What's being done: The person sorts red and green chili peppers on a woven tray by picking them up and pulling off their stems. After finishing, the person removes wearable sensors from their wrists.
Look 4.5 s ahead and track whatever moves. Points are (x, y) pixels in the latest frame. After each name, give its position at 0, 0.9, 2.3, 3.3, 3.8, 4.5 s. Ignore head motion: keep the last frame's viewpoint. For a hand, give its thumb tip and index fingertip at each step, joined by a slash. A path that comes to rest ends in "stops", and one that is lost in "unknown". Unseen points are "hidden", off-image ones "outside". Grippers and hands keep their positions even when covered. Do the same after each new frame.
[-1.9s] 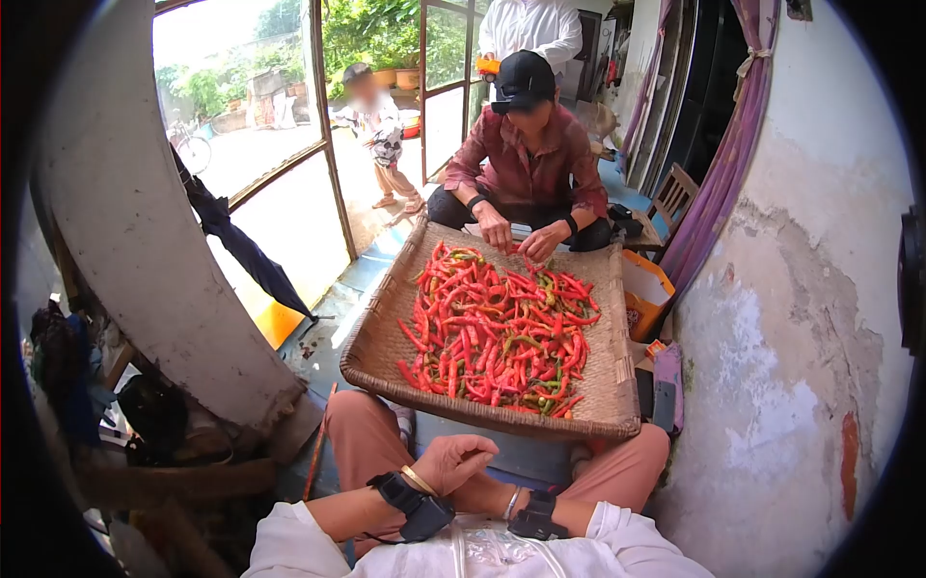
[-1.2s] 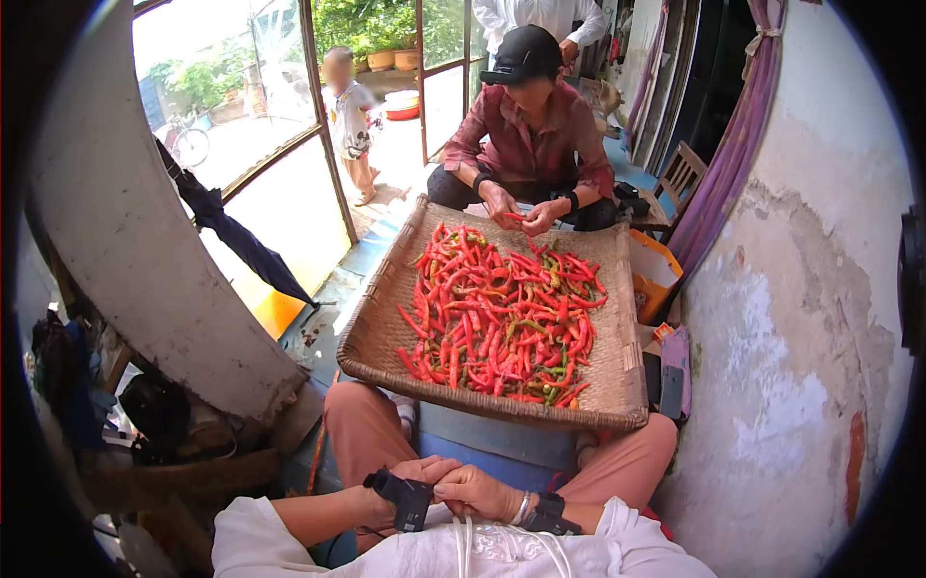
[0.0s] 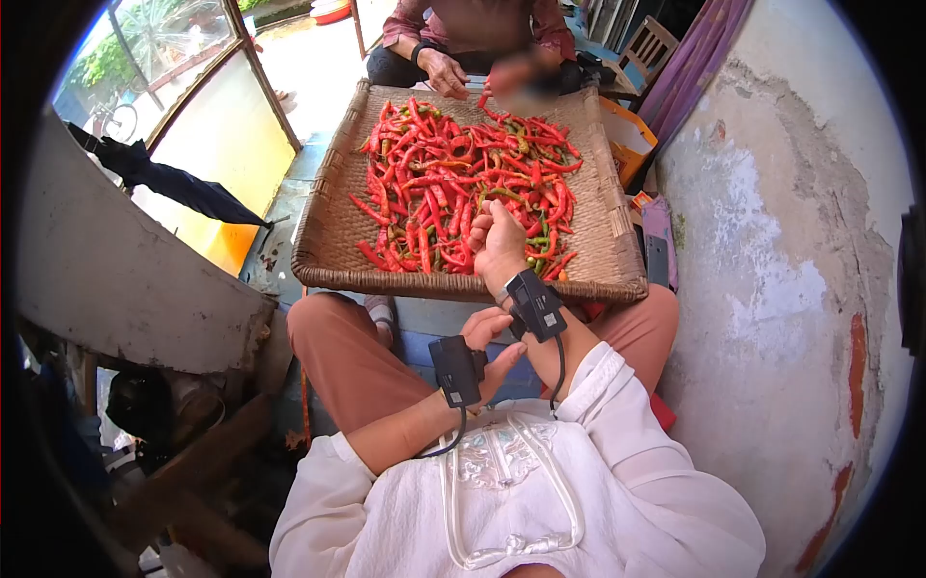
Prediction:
black wrist sensor with strap and cable: (534, 305) (530, 346) (525, 316) (693, 280) (670, 312) (633, 339)
left hand: (521, 345)/(511, 318) (497, 364)/(497, 345) (441, 341)/(436, 314) (281, 334)/(289, 332) (288, 306)/(299, 306) (282, 297)/(302, 299)
right hand: (497, 202)/(484, 207) (432, 252)/(420, 258) (548, 339)/(534, 342) (702, 289)/(690, 295) (671, 318)/(665, 323) (625, 346)/(629, 348)

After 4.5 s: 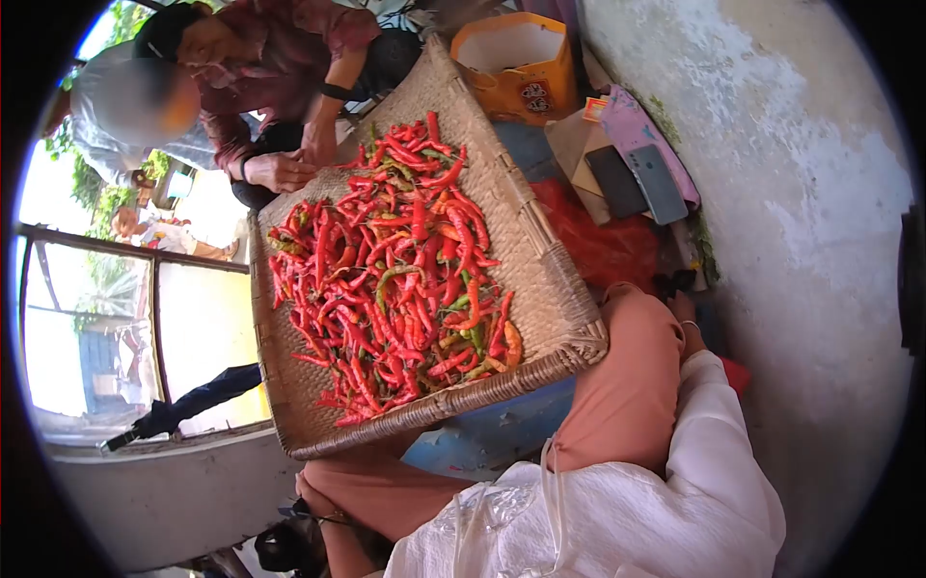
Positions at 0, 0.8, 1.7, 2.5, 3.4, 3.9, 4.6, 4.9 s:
left hand: (296, 473)/(310, 464) (325, 527)/(315, 482) (399, 510)/(360, 484) (418, 509)/(397, 469) (361, 494)/(355, 463) (337, 484)/(318, 444) (245, 448)/(237, 423) (248, 444)/(257, 415)
right hand: (667, 299)/(675, 296) (430, 497)/(416, 486) (379, 508)/(374, 496) (411, 499)/(412, 491) (373, 512)/(359, 500) (337, 492)/(337, 488) (297, 509)/(289, 499) (313, 504)/(311, 496)

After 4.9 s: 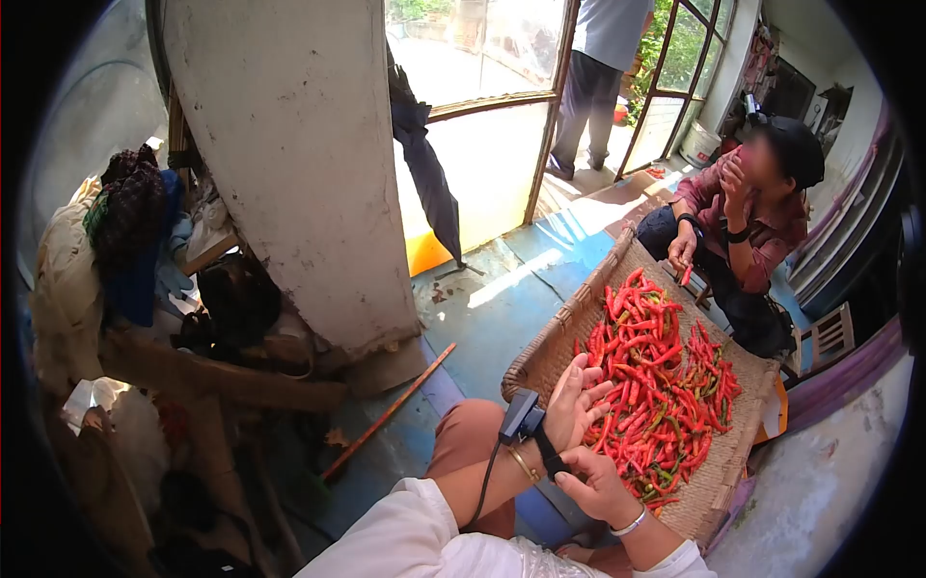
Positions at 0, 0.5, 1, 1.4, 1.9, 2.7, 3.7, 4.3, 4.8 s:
left hand: (574, 368)/(585, 359) (600, 393)/(611, 377) (599, 414)/(599, 400) (617, 444)/(626, 404) (626, 450)/(633, 418) (632, 445)/(645, 436) (664, 395)/(657, 390) (685, 429)/(692, 414) (671, 427)/(673, 424)
right hand: (559, 479)/(557, 469) (545, 487)/(540, 468) (702, 330)/(748, 224) (790, 173)/(823, 73) (767, 70)/(803, 29) (838, 239)/(870, 154) (713, 555)/(723, 544) outside/(674, 577) outside

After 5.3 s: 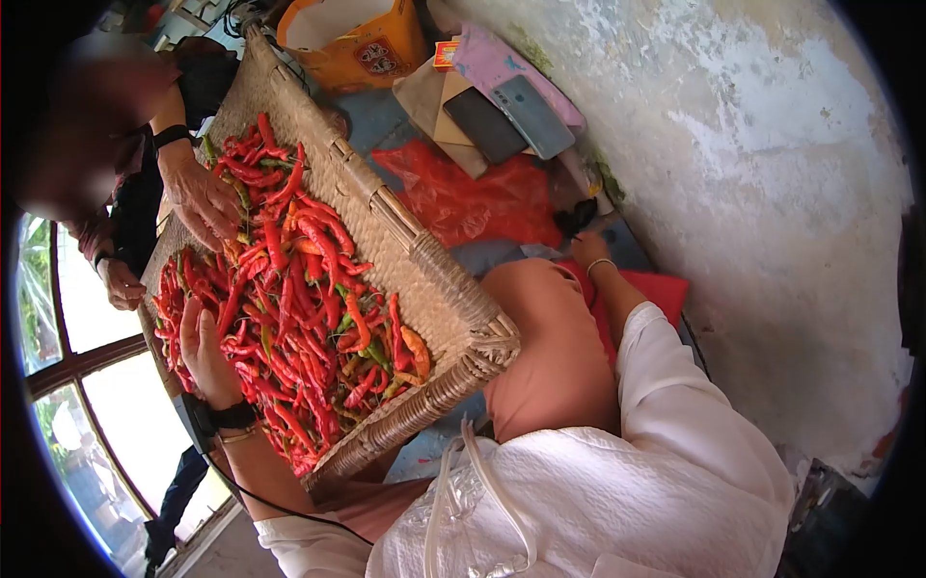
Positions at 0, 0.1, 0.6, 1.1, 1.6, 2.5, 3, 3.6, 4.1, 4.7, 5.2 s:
black wrist sensor with strap and cable: (577, 218) (578, 216) (607, 276) (415, 566) (418, 562) outside (385, 574) outside (407, 546) outside (424, 570)
left hand: (197, 315)/(186, 304) (219, 316)/(217, 299) (334, 432)/(350, 406) outside/(386, 544) outside outside outside outside outside/(409, 575) outside outside
right hand: (569, 238)/(576, 240) (572, 234)/(577, 236) (653, 357)/(630, 344) outside/(447, 567) (402, 541)/(378, 543) outside/(305, 573) outside/(300, 549) outside/(213, 556) (293, 528)/(265, 512) outside (256, 532)/(242, 531)

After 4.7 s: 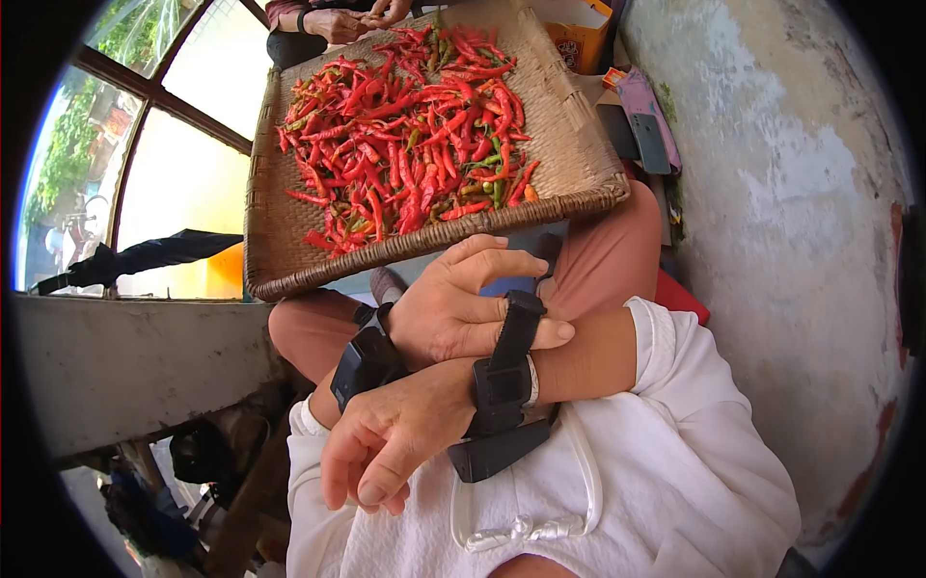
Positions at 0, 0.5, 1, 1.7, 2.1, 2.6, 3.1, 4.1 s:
black wrist sensor with strap and cable: (501, 438) (514, 286) (547, 321) (541, 359) (515, 428) (522, 431) (526, 294) (512, 194)
left hand: (516, 353)/(567, 329) (511, 373)/(525, 335) (527, 362)/(525, 348) (457, 265)/(464, 250) (413, 244)/(410, 222) (380, 208)/(390, 199) (337, 192)/(347, 184) (359, 153)/(364, 149)
right hand: (368, 508)/(344, 511) (395, 147)/(369, 147) (365, 208)/(368, 212) (335, 217)/(330, 208) (358, 383)/(311, 367) (366, 392)/(347, 388) (354, 214)/(349, 209) (404, 129)/(401, 136)

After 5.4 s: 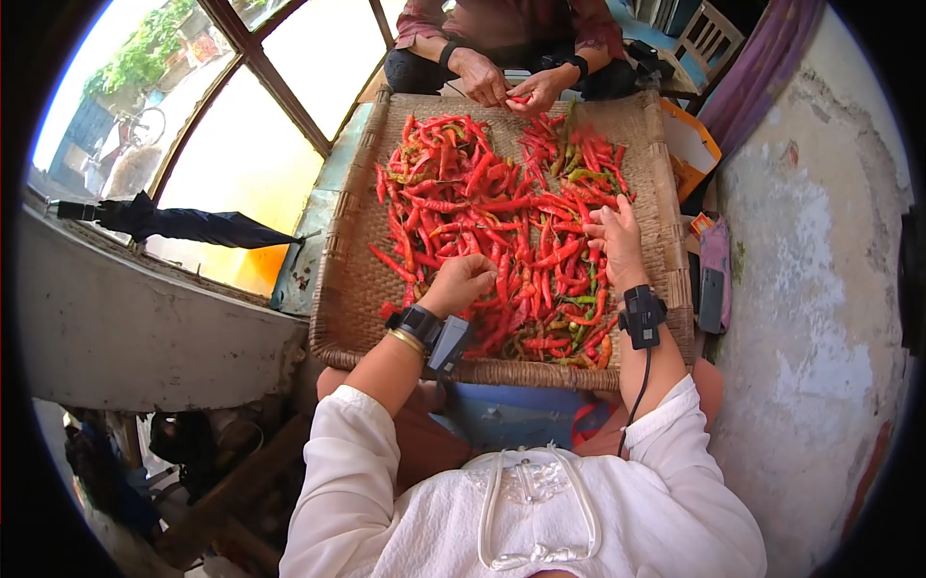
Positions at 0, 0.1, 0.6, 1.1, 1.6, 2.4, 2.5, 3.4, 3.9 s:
black wrist sensor with strap and cable: (641, 316) (614, 328) (604, 349) (602, 344) (599, 332) (614, 342) (624, 333) (610, 349) (599, 356)
red chili pepper: hidden (551, 230) (505, 279) (498, 277) hidden hidden hidden hidden hidden
slender red chili pepper: hidden hidden hidden hidden (548, 255) (519, 282) (526, 261) hidden hidden
red chili pepper: hidden hidden hidden hidden hidden hidden hidden (532, 276) (506, 292)
left hand: (496, 276)/(496, 277) (495, 279)/(495, 277) (503, 277)/(512, 250) (487, 252)/(501, 257) (491, 269)/(494, 267) (512, 293)/(507, 302) (508, 283)/(507, 289) (497, 271)/(499, 270) (500, 272)/(504, 275)
right hand: (606, 207)/(618, 198) (552, 241)/(556, 213) (512, 284)/(516, 284) (510, 281)/(509, 290) (555, 259)/(552, 235) (525, 265)/(525, 273) (548, 239)/(546, 247) (551, 259)/(564, 255) (512, 293)/(513, 302)

